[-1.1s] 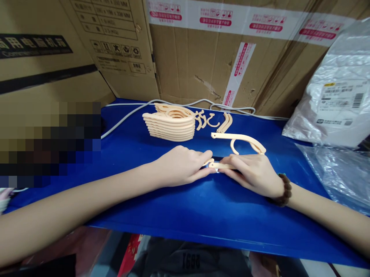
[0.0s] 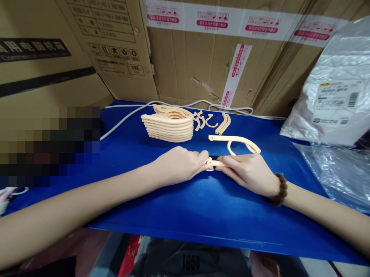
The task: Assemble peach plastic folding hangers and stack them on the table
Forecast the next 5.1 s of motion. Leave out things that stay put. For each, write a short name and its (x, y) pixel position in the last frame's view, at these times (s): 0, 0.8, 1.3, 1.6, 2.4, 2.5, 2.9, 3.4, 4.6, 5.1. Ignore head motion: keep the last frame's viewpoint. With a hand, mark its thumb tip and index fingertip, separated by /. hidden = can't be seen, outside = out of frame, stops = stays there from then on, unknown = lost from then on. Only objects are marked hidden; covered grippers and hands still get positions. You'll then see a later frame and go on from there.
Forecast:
small peach plastic hanger hook piece: (207, 162) (213, 167) (207, 161) (206, 160) (205, 159) (204, 159) (203, 160) (204, 162) (206, 165) hidden
left hand: (209, 167)/(195, 164) (216, 169)/(197, 167) (213, 167)/(197, 165) (210, 164)/(196, 164) (209, 167)/(195, 162) (209, 166)/(194, 162) (209, 167)/(194, 162) stops

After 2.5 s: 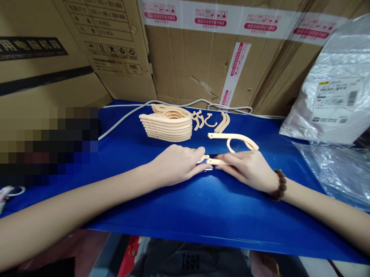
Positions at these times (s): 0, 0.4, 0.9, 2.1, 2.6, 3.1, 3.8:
peach plastic folding hanger body: (239, 141) (239, 141) (239, 142) (238, 143) (235, 145) (233, 138) (230, 147)
left hand: (208, 166)/(194, 162) (208, 167)/(193, 162) (210, 170)/(195, 165) (209, 165)/(194, 165) (210, 168)/(195, 166) (212, 163)/(198, 164) (210, 170)/(197, 168)
right hand: (219, 165)/(215, 162) (218, 166)/(215, 162) (218, 167)/(215, 162) (218, 168)/(217, 164) (218, 169)/(216, 166) (224, 158)/(221, 158) (222, 149)/(221, 153)

